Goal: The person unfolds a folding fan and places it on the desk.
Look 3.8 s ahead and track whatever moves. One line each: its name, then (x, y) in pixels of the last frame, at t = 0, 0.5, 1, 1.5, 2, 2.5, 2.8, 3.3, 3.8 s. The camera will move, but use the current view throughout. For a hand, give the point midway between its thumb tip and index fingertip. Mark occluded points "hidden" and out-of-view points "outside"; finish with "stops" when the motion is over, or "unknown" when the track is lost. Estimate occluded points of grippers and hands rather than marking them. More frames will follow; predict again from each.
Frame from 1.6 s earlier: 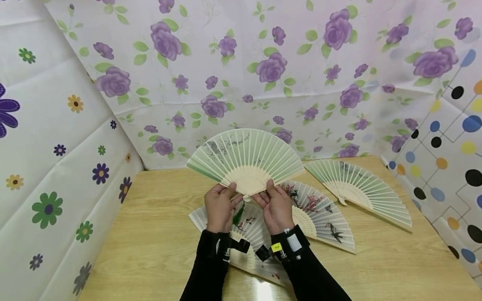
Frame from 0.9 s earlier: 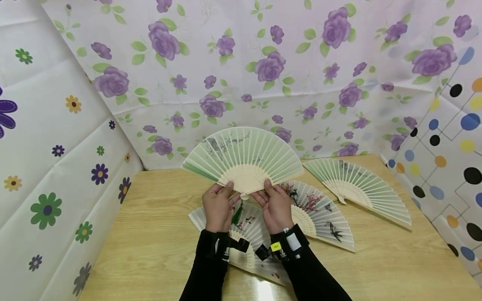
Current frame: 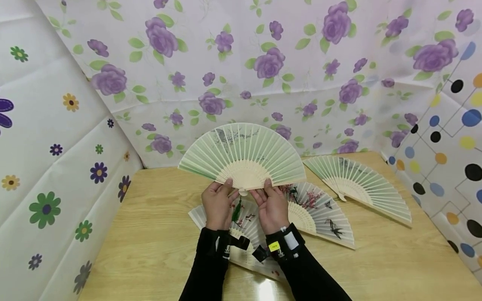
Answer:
light green folding fan: (243, 155) (241, 153) (241, 152) (239, 152) (239, 151) (239, 152) (225, 155) (171, 177) hidden
left hand: (229, 177) (226, 177) (227, 176) (225, 175) (224, 175) (224, 175) (213, 183) (169, 200) unknown
right hand: (262, 177) (259, 174) (262, 175) (261, 175) (261, 176) (261, 176) (247, 176) (199, 179) unknown

